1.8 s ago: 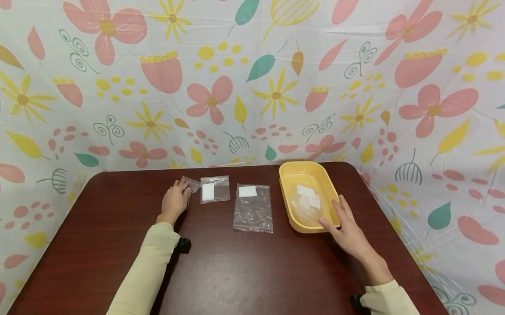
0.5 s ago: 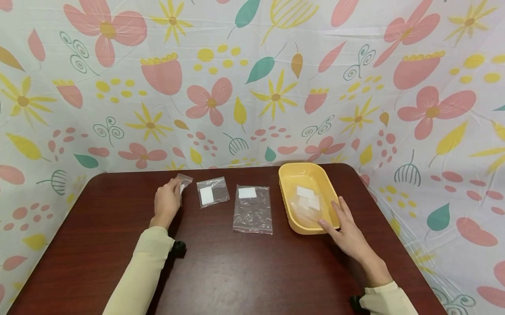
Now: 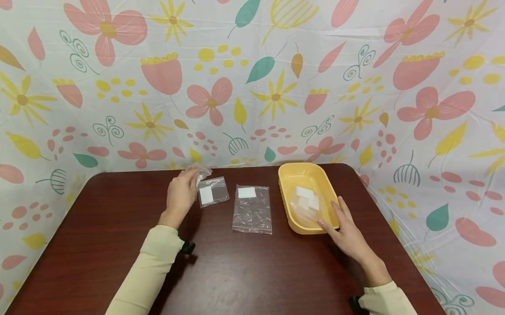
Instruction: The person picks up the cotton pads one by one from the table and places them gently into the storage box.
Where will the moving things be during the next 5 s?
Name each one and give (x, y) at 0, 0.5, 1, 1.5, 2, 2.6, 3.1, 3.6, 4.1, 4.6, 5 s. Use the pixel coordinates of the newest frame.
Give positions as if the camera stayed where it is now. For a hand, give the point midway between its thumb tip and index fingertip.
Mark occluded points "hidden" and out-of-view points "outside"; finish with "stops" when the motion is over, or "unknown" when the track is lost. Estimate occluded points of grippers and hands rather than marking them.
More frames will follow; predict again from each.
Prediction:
small clear bag with cotton pad: (199, 173) (224, 175) (252, 176) (281, 182) (303, 187) (312, 192) (315, 199) (316, 203) (317, 204) (308, 198) (308, 198)
left hand: (207, 171) (231, 173) (259, 177) (288, 183) (307, 186) (316, 189) (319, 195) (318, 201) (319, 202) (322, 198) (311, 196)

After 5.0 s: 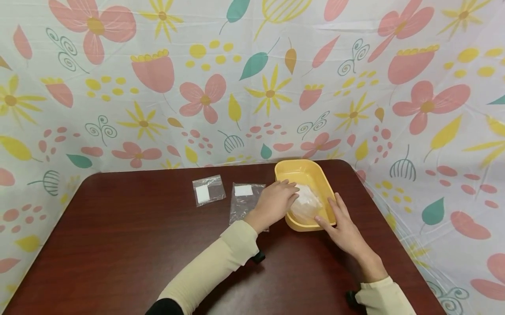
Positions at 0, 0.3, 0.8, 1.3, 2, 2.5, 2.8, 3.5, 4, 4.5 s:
large clear bag with cotton pad: (244, 201) (244, 201) (244, 201) (244, 201) (252, 203) (252, 202) (252, 201) (252, 200) (251, 195) (253, 189)
left hand: (307, 193) (291, 196) (266, 198) (260, 202) (261, 203) (259, 202) (258, 202) (257, 199) (255, 191) (256, 183)

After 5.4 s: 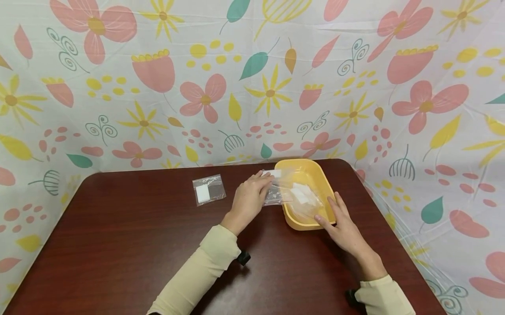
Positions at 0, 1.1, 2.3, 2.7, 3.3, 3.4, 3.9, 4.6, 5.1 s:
large clear bag with cotton pad: (280, 186) (307, 196) (312, 198) (305, 198) stops
left hand: (281, 180) (312, 188) (317, 198) (303, 186) (271, 176) (265, 174) (240, 173) (228, 177) (228, 182)

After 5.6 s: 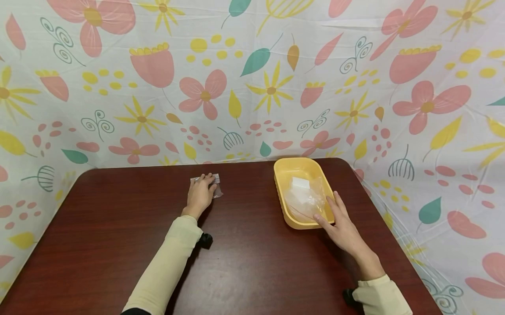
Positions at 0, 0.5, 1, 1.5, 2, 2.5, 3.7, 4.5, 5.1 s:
small clear bag with cotton pad: (212, 186) (211, 185) (211, 185) (212, 183) (222, 178) (242, 177) (300, 185) (308, 187) (307, 187)
left hand: (224, 181) (221, 181) (220, 179) (221, 178) (231, 173) (252, 172) (306, 181) (319, 188) (318, 190)

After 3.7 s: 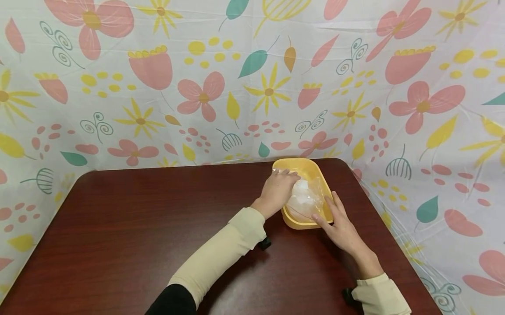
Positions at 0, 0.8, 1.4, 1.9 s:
left hand: (304, 181) (318, 188) (316, 190) (305, 186)

